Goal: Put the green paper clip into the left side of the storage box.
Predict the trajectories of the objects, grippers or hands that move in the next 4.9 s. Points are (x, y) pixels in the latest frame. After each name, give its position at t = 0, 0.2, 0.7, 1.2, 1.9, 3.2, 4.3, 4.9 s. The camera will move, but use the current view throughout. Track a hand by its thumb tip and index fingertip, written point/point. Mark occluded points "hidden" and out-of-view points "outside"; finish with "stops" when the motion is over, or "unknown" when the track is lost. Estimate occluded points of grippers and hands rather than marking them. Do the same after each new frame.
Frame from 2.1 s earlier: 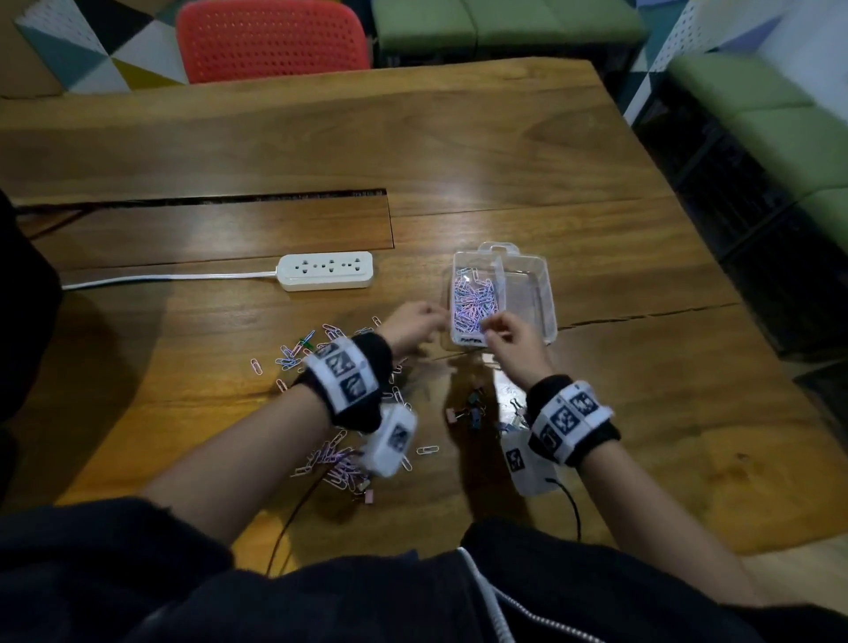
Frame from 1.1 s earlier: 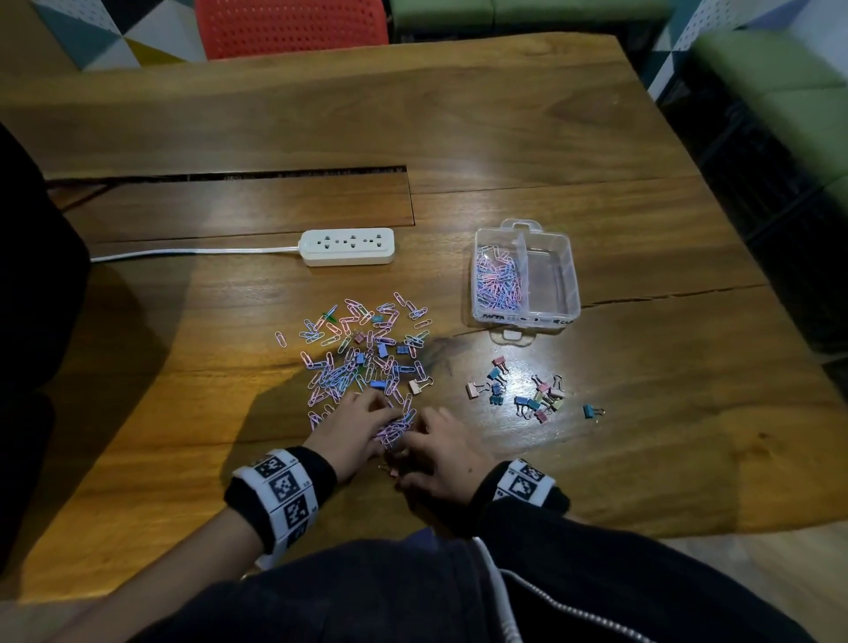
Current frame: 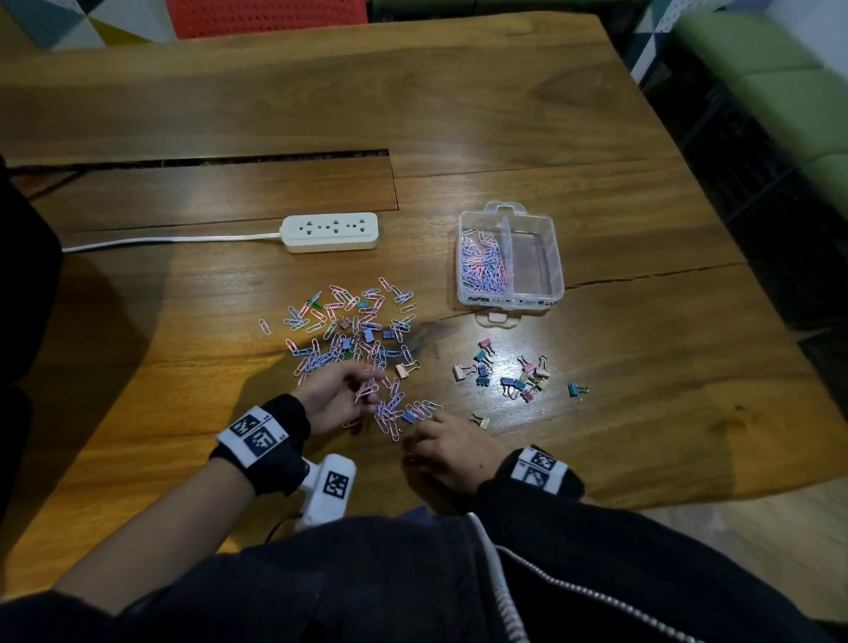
small bunch of colored paper clips: (366, 391) (364, 396) (387, 413) hidden hidden hidden hidden (337, 367)
left hand: (371, 374)/(385, 374) (380, 359)/(375, 380) (403, 433)/(392, 389) (406, 393)/(391, 400) (411, 394)/(395, 389) (422, 397)/(409, 400) (331, 414)/(299, 369) (353, 368)/(342, 376)
right hand: (425, 479)/(415, 461) (473, 428)/(470, 420) (441, 410)/(436, 394) (433, 407)/(434, 397) (446, 412)/(441, 403) (472, 374)/(466, 369) (367, 401)/(368, 380) (421, 381)/(426, 376)

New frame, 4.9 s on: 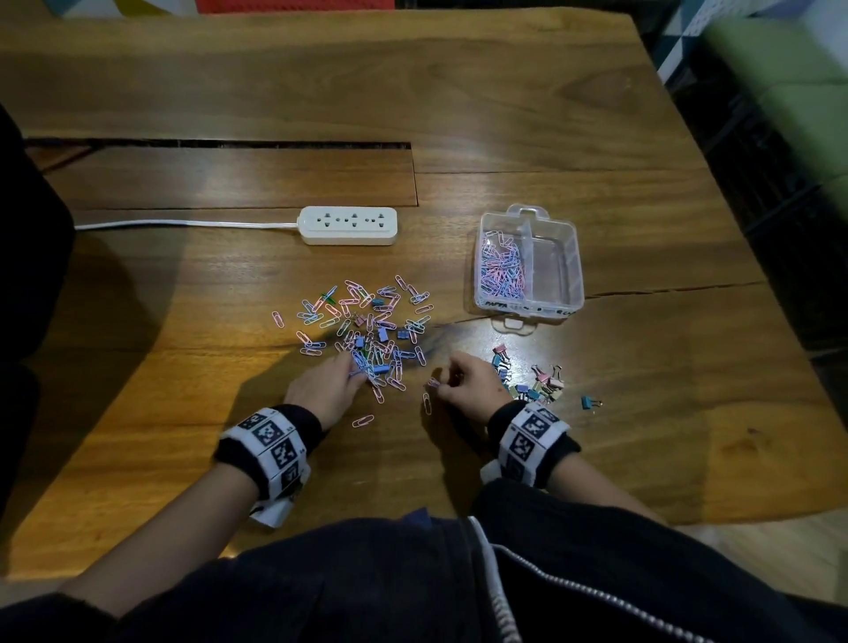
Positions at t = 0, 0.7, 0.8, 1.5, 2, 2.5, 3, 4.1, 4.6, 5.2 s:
small bunch of colored paper clips: (355, 367) (337, 376) (341, 374) (371, 358) (393, 347) (511, 263) hidden hidden hidden hidden
blue binder clip: (380, 369) (380, 369) (380, 369) (380, 369) (380, 369) (380, 369) (380, 369) (380, 369) (380, 369) (460, 386)
left hand: (367, 367)/(355, 373) (352, 335)/(358, 359) (351, 339)/(363, 358) (387, 374)/(372, 374) (401, 324)/(404, 343) (513, 250)/(522, 260) (489, 257)/(487, 256) (374, 351)/(364, 339) (441, 377)/(437, 363) (366, 339)/(374, 311)
right hand: (435, 385)/(442, 380) (372, 347)/(405, 341) (380, 352)/(406, 342) (409, 374)/(422, 345) (430, 361)/(432, 363) (524, 316)/(528, 323) (526, 264)/(530, 270) (389, 345)/(381, 326) (470, 343)/(467, 336) (452, 392)/(449, 376)

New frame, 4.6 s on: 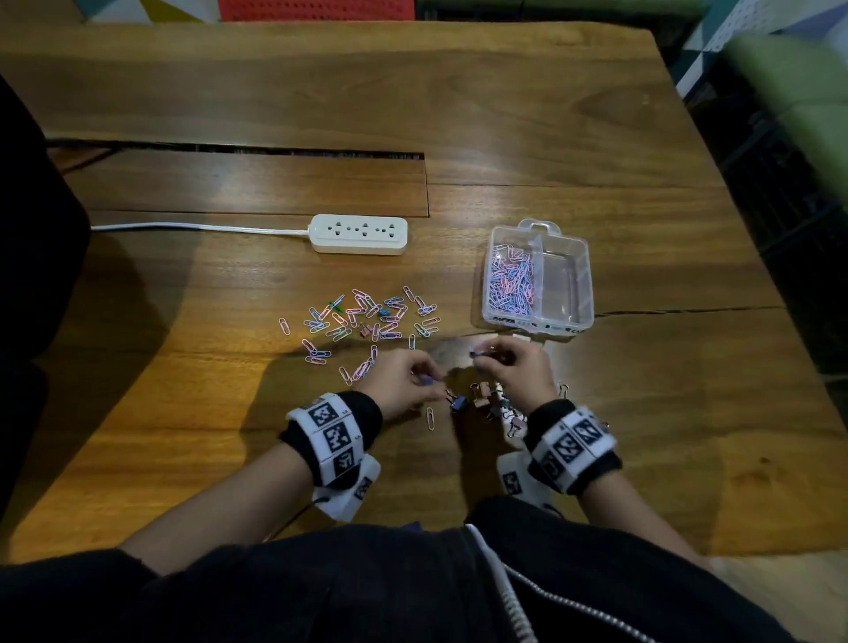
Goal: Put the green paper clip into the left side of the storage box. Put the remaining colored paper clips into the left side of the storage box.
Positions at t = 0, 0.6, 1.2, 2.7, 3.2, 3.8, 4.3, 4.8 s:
pile of colored paper clips: (371, 325) (371, 325) (371, 325) (371, 325) (371, 325) (371, 325) (386, 364) (391, 368)
left hand: (444, 392)/(441, 378) (371, 350)/(379, 322) (365, 331)/(361, 303) (417, 327)/(413, 320) (436, 319)/(430, 323) (322, 317)/(325, 276) (360, 358)/(368, 333) (351, 418)/(361, 393)
right hand: (475, 359)/(472, 352) (455, 408)/(452, 391) (419, 338)/(406, 319) (513, 361)/(504, 360) (517, 344)/(507, 342) (426, 341)/(426, 303) (417, 388)/(413, 355) (446, 493)/(445, 429)

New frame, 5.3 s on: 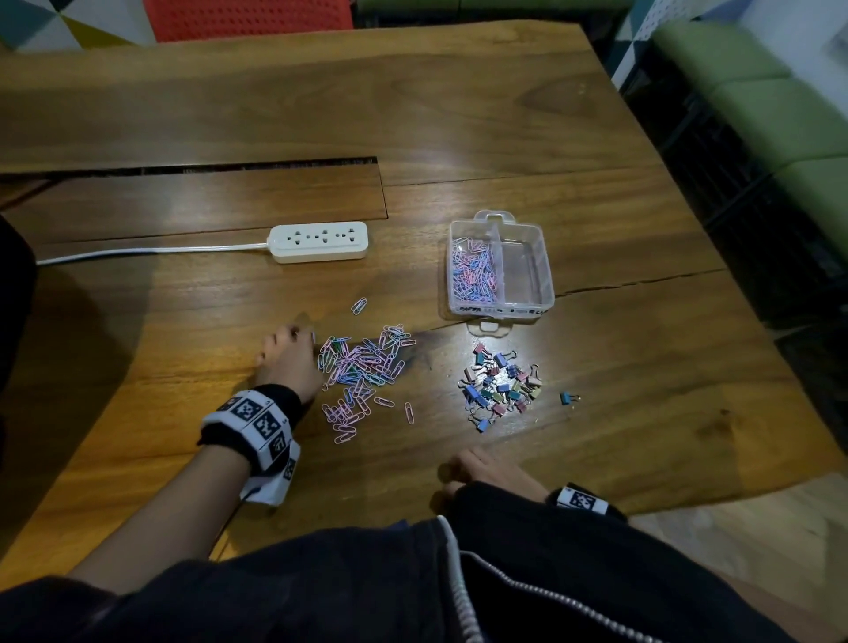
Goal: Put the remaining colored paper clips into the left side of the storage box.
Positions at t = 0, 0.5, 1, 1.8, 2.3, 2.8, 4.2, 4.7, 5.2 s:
pile of colored paper clips: (362, 369) (362, 369) (374, 380) (384, 380) (359, 394) (355, 416) (381, 387) (380, 396) (377, 406)
pinch of colored paper clips: hidden hidden hidden hidden hidden hidden hidden (395, 384) (429, 399)
pinch of colored paper clips: hidden hidden hidden hidden hidden hidden hidden (371, 408) (434, 295)
left hand: (315, 375)/(310, 330) (374, 326)/(363, 290) (372, 353)/(379, 335) (373, 390)/(372, 353) (356, 375)/(358, 370) (443, 284)/(440, 278) (370, 418)/(371, 364) (368, 395)/(374, 388) (425, 295)/(424, 292)
right hand: (429, 488)/(443, 474) (484, 410)/(475, 399) (448, 386)/(438, 368) (386, 411)/(392, 352) (389, 382)/(385, 374) (434, 375)/(439, 369) (395, 419)/(382, 353) (404, 394)/(392, 385) (430, 400)/(431, 394)

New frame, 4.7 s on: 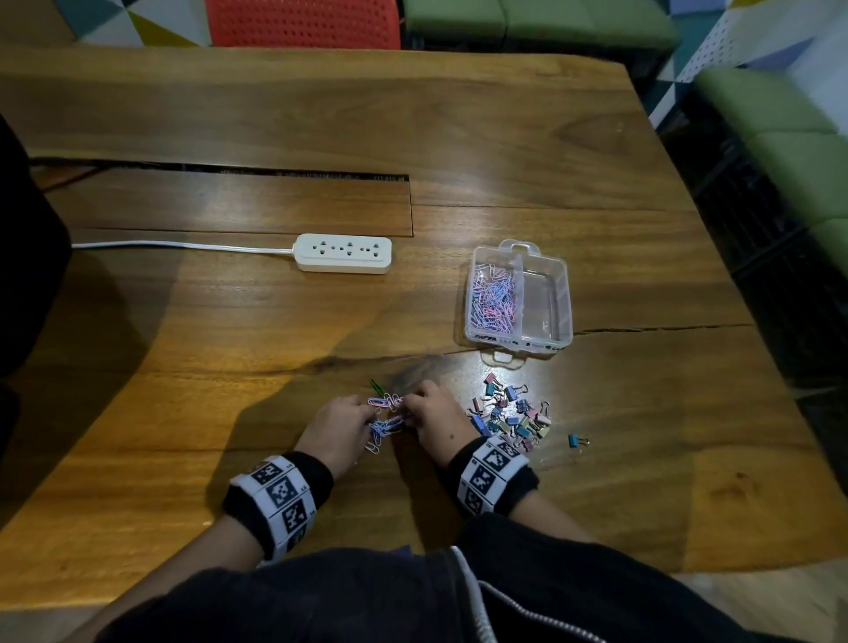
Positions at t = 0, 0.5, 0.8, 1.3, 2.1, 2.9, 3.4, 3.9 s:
pile of colored paper clips: (386, 416) (382, 426) (382, 426) (382, 426) (394, 431) stops
pinch of colored paper clips: (401, 404) (434, 424) (493, 386) (499, 311) hidden hidden hidden hidden
pinch of colored paper clips: (375, 427) (451, 321) (497, 286) hidden hidden hidden hidden hidden
left hand: (374, 414)/(380, 407) (443, 320)/(441, 317) (497, 286)/(497, 306) (347, 446)/(352, 376) (379, 430)/(394, 397) (437, 332)/(437, 325) (471, 315)/(482, 300) (381, 444)/(404, 386)
right hand: (410, 416)/(399, 405) (435, 427)/(437, 419) (488, 395)/(491, 387) (495, 318)/(498, 302) (392, 458)/(402, 386) (438, 421)/(441, 420) (512, 337)/(514, 333) (427, 409)/(422, 364)

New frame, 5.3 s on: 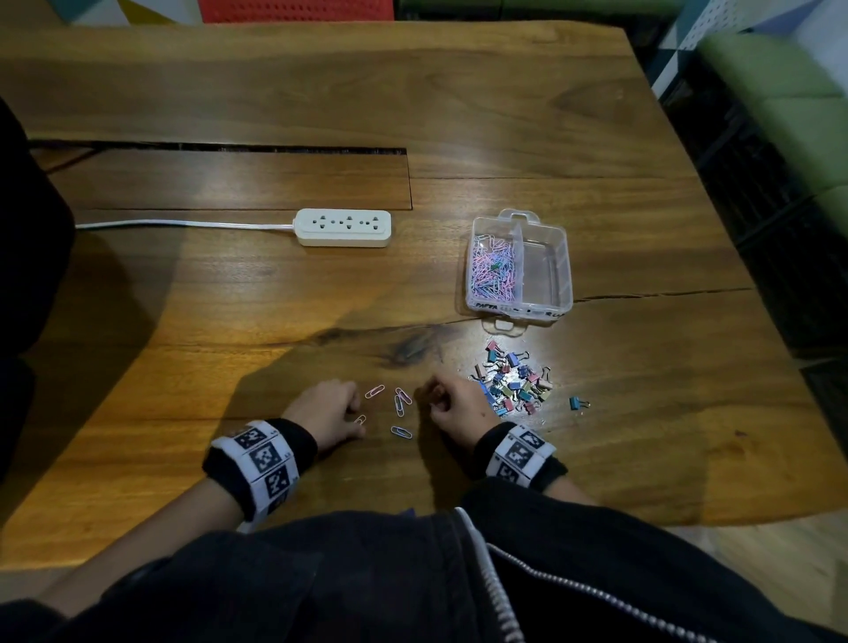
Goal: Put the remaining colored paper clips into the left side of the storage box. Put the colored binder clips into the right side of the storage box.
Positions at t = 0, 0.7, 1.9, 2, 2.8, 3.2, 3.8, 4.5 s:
pile of colored paper clips: (398, 404) (399, 402) (393, 401) (399, 392) (455, 321) (505, 268) stops
pile of colored binder clips: (511, 381) (511, 381) (511, 381) (511, 381) (511, 381) (511, 381) (511, 381) (525, 397)
left hand: (369, 424)/(358, 408) (388, 390)/(373, 384) (390, 404)/(382, 409) (387, 393)/(377, 405) (472, 306)/(477, 311) (520, 240)/(512, 242) (483, 380)/(507, 346) (502, 393)/(511, 382)
right hand: (434, 402)/(421, 391) (390, 433)/(405, 424) (407, 387)/(414, 385) (400, 398)/(409, 384) (499, 345)/(495, 345) (518, 242)/(507, 238) (568, 406)/(561, 366) (559, 396)/(556, 386)

